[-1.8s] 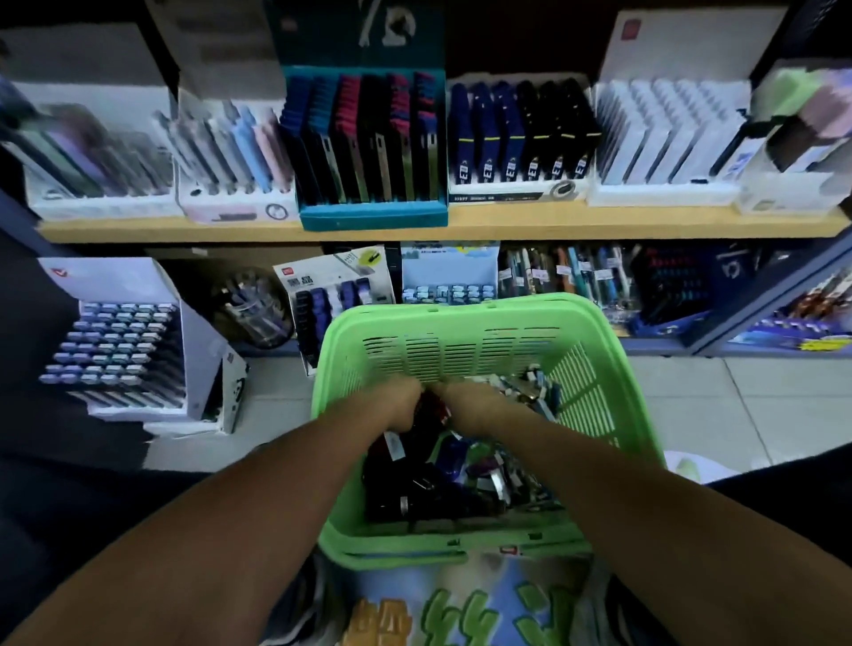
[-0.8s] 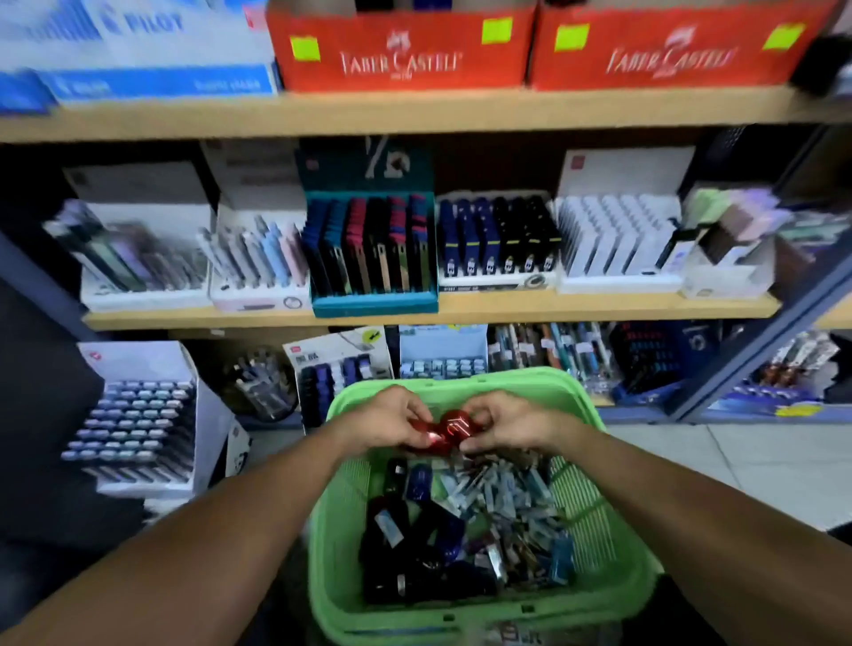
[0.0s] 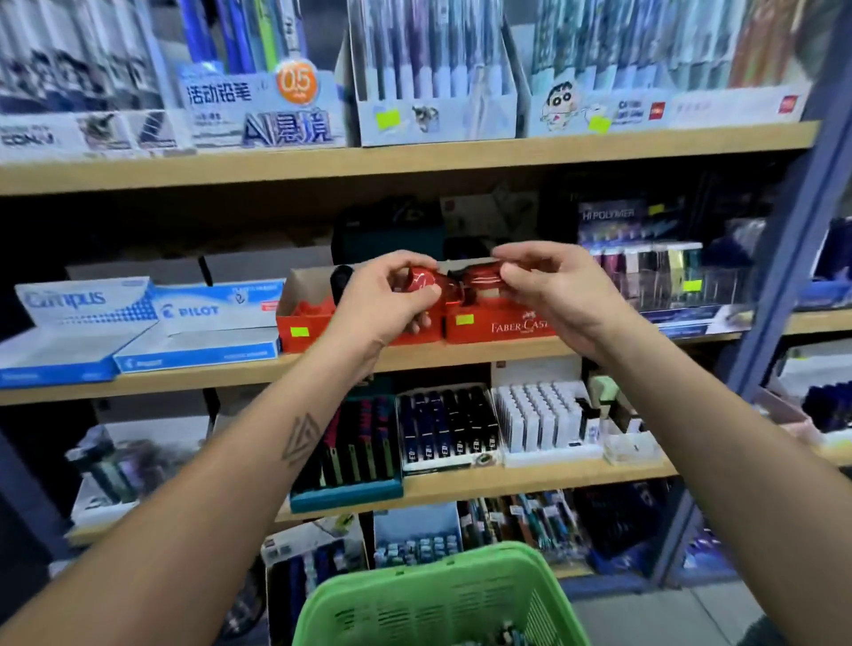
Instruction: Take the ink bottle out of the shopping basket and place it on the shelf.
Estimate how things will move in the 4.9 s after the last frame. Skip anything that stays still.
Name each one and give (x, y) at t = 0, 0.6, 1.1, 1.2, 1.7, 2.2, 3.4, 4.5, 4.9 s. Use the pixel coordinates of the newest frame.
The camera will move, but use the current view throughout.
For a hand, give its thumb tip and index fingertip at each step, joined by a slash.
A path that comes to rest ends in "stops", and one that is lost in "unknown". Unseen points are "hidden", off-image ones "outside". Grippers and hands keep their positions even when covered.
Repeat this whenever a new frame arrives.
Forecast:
red rounded sharpener: (429, 285) (444, 269) (450, 268) (452, 265) (466, 257) (465, 268) hidden hidden hidden
left hand: (435, 295)/(437, 271) (445, 262)/(436, 237) (453, 264)/(448, 237) (453, 266)/(448, 240) (465, 254)/(445, 239) (486, 282)/(451, 213) (460, 298)/(470, 280) outside outside
right hand: (502, 272)/(495, 257) (500, 267)/(488, 243) (520, 273)/(489, 253) (523, 267)/(493, 233) (482, 278)/(478, 253) (462, 277)/(449, 249) (492, 273)/(453, 261) outside outside

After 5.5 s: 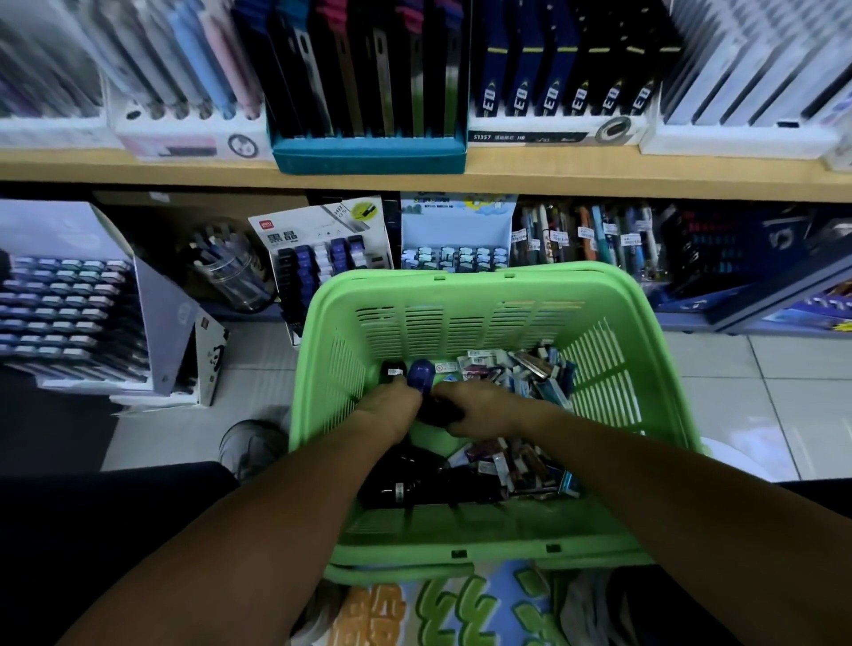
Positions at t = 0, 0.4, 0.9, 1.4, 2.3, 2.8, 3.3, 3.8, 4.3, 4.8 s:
flat black sharpener: hidden (424, 406) (474, 257) outside hidden hidden hidden hidden hidden hidden
flat black sharpener: (441, 410) (465, 372) (518, 238) outside hidden hidden hidden outside hidden hidden
small white and blue packet: hidden hidden (453, 302) outside hidden hidden hidden hidden hidden hidden
left hand: (391, 412)/(404, 391) (411, 401)/(411, 389) (480, 282)/(480, 268) outside unknown
right hand: (452, 423)/(433, 402) (473, 396)/(465, 375) (549, 281)/(534, 235) unknown

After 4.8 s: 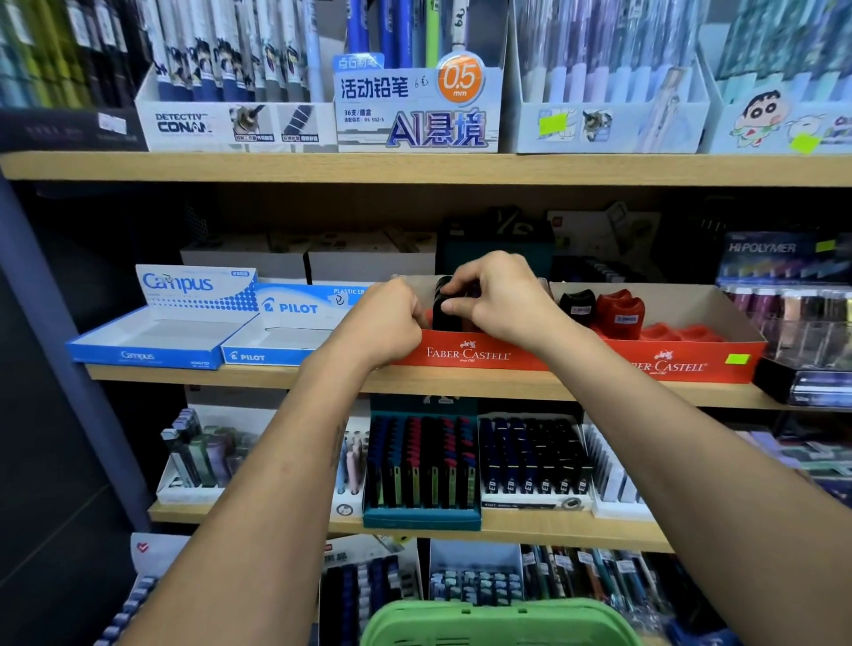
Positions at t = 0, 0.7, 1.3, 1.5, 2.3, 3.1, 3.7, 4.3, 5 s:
blue rounded sharpener: (523, 294) (579, 319) (624, 296) (633, 297) (677, 290) (654, 313) stops
left hand: (403, 318)/(434, 325) (576, 338)/(568, 323) (611, 332)/(599, 305) (617, 339)/(603, 300) (620, 356)/(621, 333) (604, 352)/(613, 328) (584, 333)/(604, 313) (471, 613)/(484, 597) outside
right hand: (445, 297)/(442, 285) (574, 251)/(548, 253) (632, 297)/(629, 265) (643, 294)/(639, 262) (687, 278)/(692, 253) (676, 306)/(653, 288) (663, 311)/(638, 295) (522, 633)/(503, 634) outside

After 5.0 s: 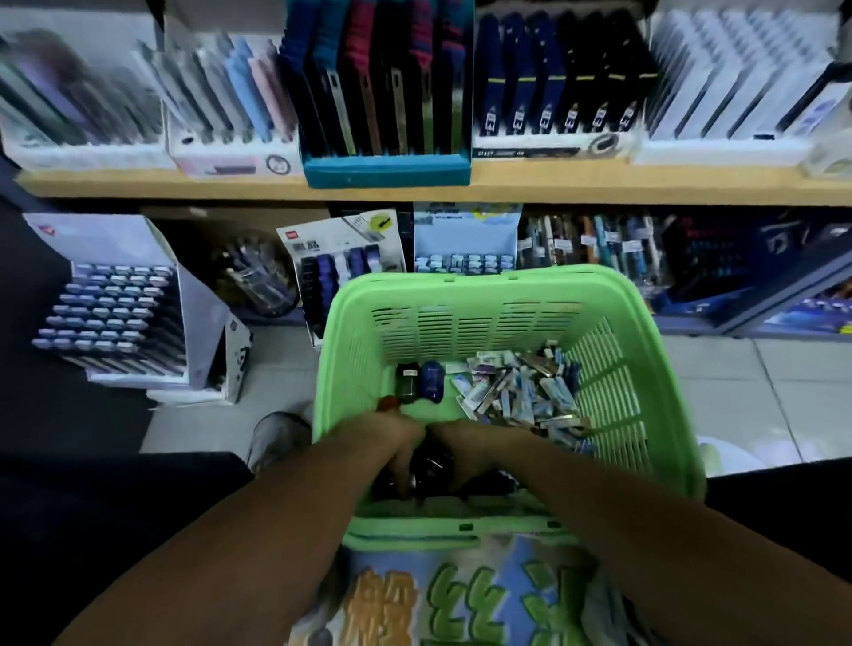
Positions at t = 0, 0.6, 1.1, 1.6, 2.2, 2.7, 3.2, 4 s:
black rounded sharpener: hidden hidden (464, 398) (524, 333) (514, 361) (576, 249) outside outside
flat black sharpener: hidden hidden hidden (491, 346) (486, 384) (537, 260) hidden hidden
flat red sharpener: hidden hidden hidden (442, 363) (442, 407) (460, 318) (595, 24) outside
black rounded sharpener: hidden hidden (423, 433) (469, 370) (465, 415) (503, 311) (686, 25) outside

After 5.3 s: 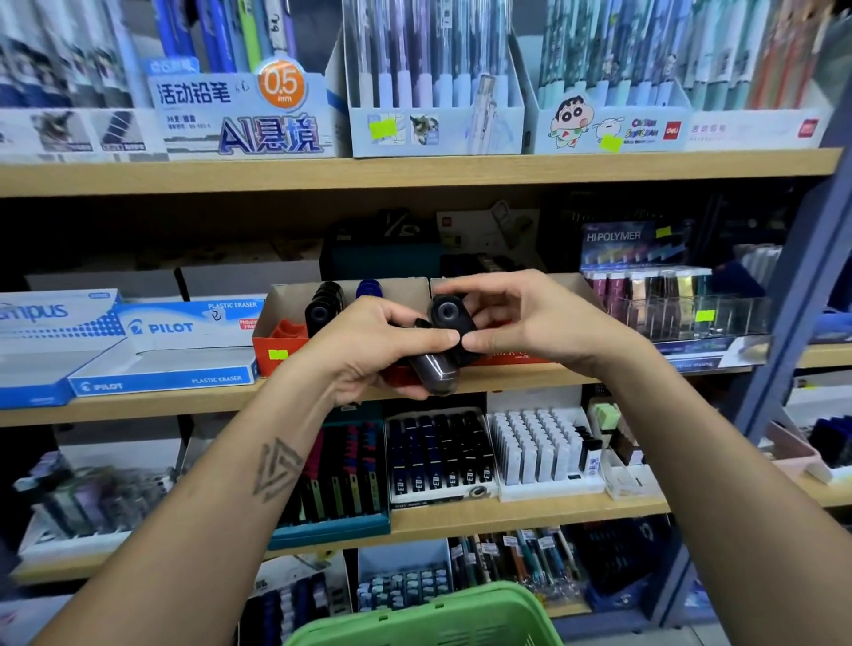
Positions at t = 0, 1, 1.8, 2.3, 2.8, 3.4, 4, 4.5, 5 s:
flat black sharpener: (454, 326) (352, 302) (407, 298) stops
flat red sharpener: (401, 376) (223, 389) (311, 387) (312, 375) (364, 352) (444, 306) (440, 292) (377, 288) (293, 303)
black rounded sharpener: (434, 366) (261, 381) (342, 382) (346, 366) (378, 329) (395, 311) (328, 322) (260, 361) (228, 376)
left hand: (457, 343)/(450, 346) (291, 360)/(289, 357) (374, 368)/(372, 365) (371, 344)/(374, 341) (381, 299)/(398, 300) (397, 281)/(407, 292) (339, 300)/(340, 304) (282, 350)/(279, 353) (255, 367)/(245, 372)
right hand: (468, 347)/(439, 293) (352, 276)/(361, 282) (403, 279)/(398, 261) (407, 281)/(393, 255) (421, 339)/(406, 314) (458, 307)/(442, 288) (447, 267)/(423, 280) (385, 270)/(384, 251) (286, 285)/(286, 268)

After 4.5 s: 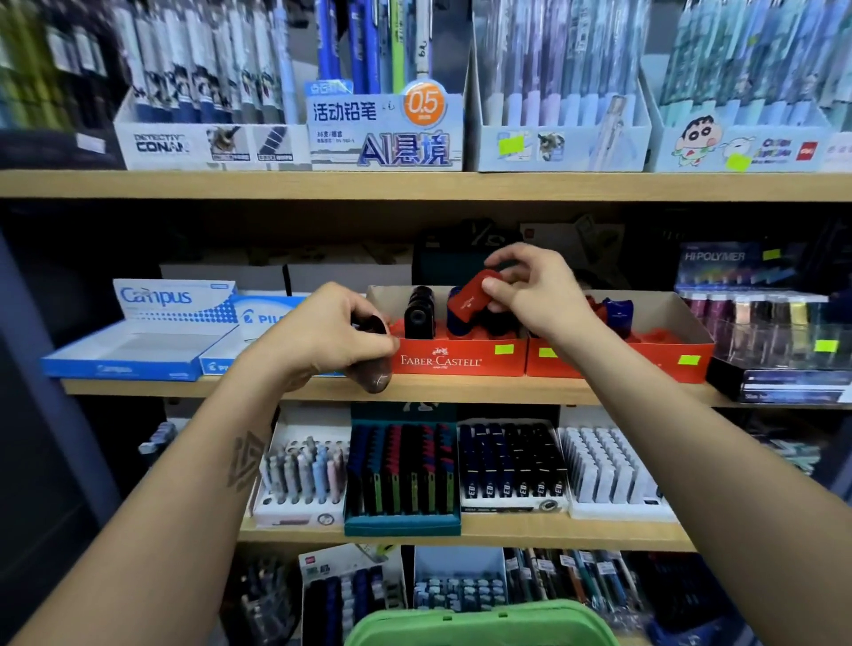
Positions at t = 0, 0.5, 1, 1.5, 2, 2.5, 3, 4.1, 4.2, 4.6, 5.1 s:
flat red sharpener: (474, 296) (391, 305) (383, 315) stops
black rounded sharpener: hidden hidden hidden hidden (522, 306) (620, 306) (656, 296) (563, 321) (564, 321) (562, 313) (559, 302)
black rounded sharpener: (371, 357) (342, 368) (342, 370) (379, 318) (482, 328) (545, 328) (542, 325) (525, 307) (529, 307) (565, 320) (668, 280)
left hand: (391, 349)/(388, 351) (365, 362)/(357, 366) (364, 365)/(360, 367) (395, 294)/(393, 307) (510, 292)/(513, 310) (554, 319)/(561, 311) (552, 319)/(555, 305) (531, 316)/(536, 291) (539, 319)/(540, 291) (573, 333)/(550, 282) (582, 341)/(596, 313)
right hand: (487, 279)/(486, 260) (389, 288)/(389, 272) (379, 299)/(378, 287) (413, 272)/(396, 255) (534, 327)/(533, 305) (612, 321)/(597, 287) (645, 305)/(649, 274) (580, 318)/(553, 313) (594, 317)/(553, 316) (581, 306)/(561, 282) (672, 274)/(672, 254)

